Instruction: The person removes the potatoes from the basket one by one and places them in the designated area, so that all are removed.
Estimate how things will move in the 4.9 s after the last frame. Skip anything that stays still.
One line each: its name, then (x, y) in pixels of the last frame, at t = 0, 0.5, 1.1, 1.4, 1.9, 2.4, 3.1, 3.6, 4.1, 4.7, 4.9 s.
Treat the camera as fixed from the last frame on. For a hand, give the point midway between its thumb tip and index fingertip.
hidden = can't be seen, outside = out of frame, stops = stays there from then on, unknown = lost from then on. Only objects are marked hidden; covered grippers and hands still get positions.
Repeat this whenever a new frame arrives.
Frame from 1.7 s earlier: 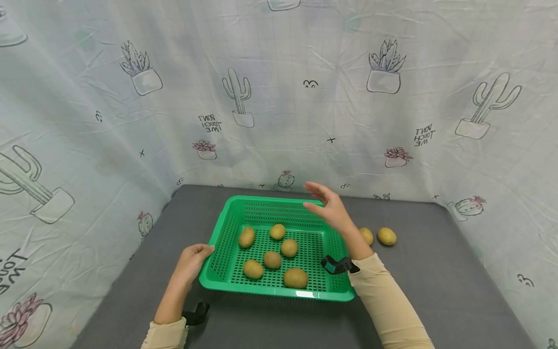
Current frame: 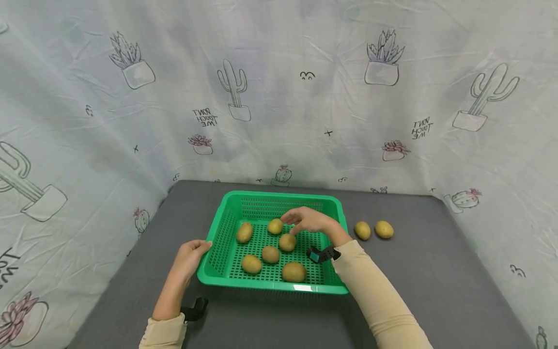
round yellow-brown potato: (287, 242) (287, 242) (287, 242) (286, 243) (286, 244) (287, 241) (283, 227) (284, 219) (286, 213) (291, 204) (293, 200)
right hand: (282, 227) (286, 236) (284, 240) (282, 242) (281, 244) (281, 240) (277, 227) (278, 219) (281, 213) (286, 203) (288, 200)

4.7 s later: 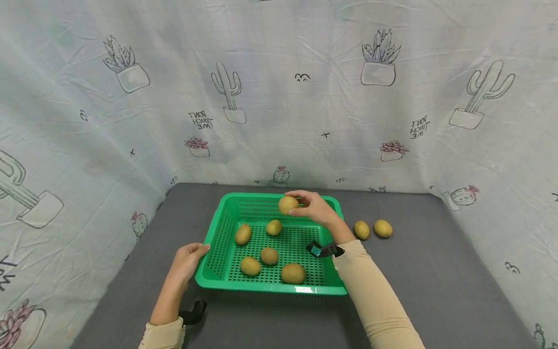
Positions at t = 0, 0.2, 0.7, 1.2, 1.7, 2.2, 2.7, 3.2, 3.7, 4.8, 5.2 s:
round yellow-brown potato: (289, 206) (290, 202) (294, 197) (300, 191) (314, 195) (342, 199) (363, 205) (381, 217) (394, 221) (402, 232) (402, 231)
right hand: (284, 204) (285, 201) (291, 195) (298, 190) (312, 193) (342, 198) (363, 203) (382, 215) (395, 218) (405, 230) (405, 229)

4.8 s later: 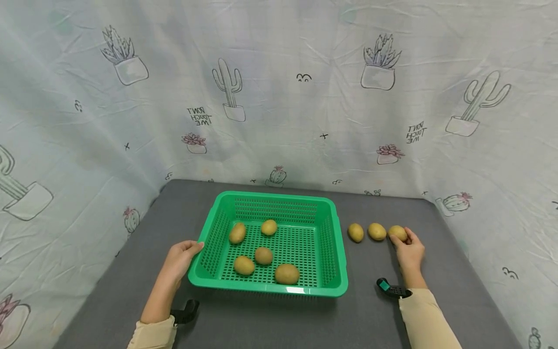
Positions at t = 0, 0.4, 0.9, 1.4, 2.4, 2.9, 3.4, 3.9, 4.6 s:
right hand: (400, 232) (400, 232) (402, 233) (403, 234) (410, 236) (409, 224) (387, 204) (346, 194) (298, 212)

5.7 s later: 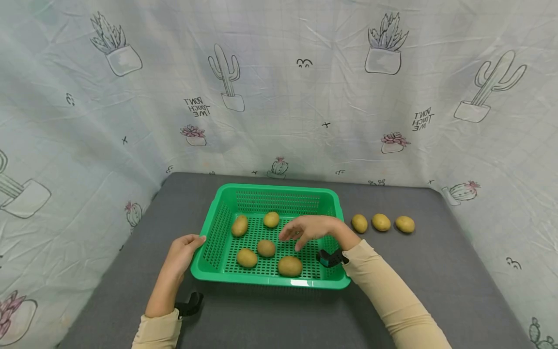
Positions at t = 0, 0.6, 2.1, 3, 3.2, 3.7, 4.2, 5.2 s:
large oval brownish potato: (290, 267) (290, 267) (290, 267) (289, 265) (288, 265) (285, 258) (283, 249) (292, 228)
right hand: (284, 246) (284, 260) (283, 270) (284, 267) (283, 267) (280, 260) (278, 251) (286, 227)

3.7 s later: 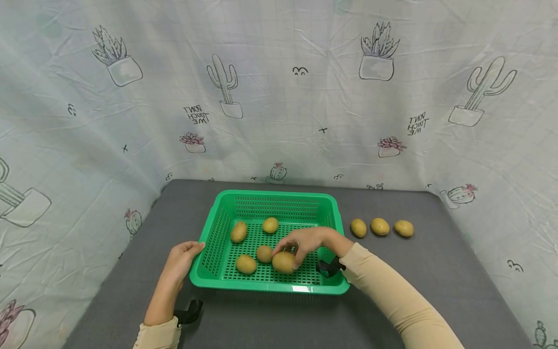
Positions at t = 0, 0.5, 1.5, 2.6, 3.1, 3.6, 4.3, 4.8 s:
large oval brownish potato: (284, 262) (282, 253) (291, 232) (324, 211) (351, 210) (380, 219) (413, 224) (423, 233)
right hand: (279, 264) (277, 255) (284, 231) (321, 209) (350, 208) (380, 217) (412, 219) (423, 228)

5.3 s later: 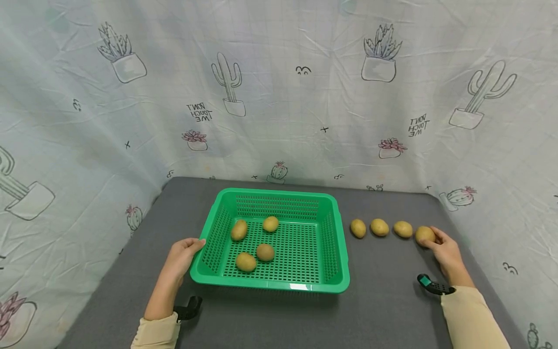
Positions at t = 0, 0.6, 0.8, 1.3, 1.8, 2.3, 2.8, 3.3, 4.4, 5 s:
right hand: (426, 234) (426, 232) (427, 232) (436, 227) (421, 209) (378, 205) (341, 200) (316, 197) (270, 197) (267, 207)

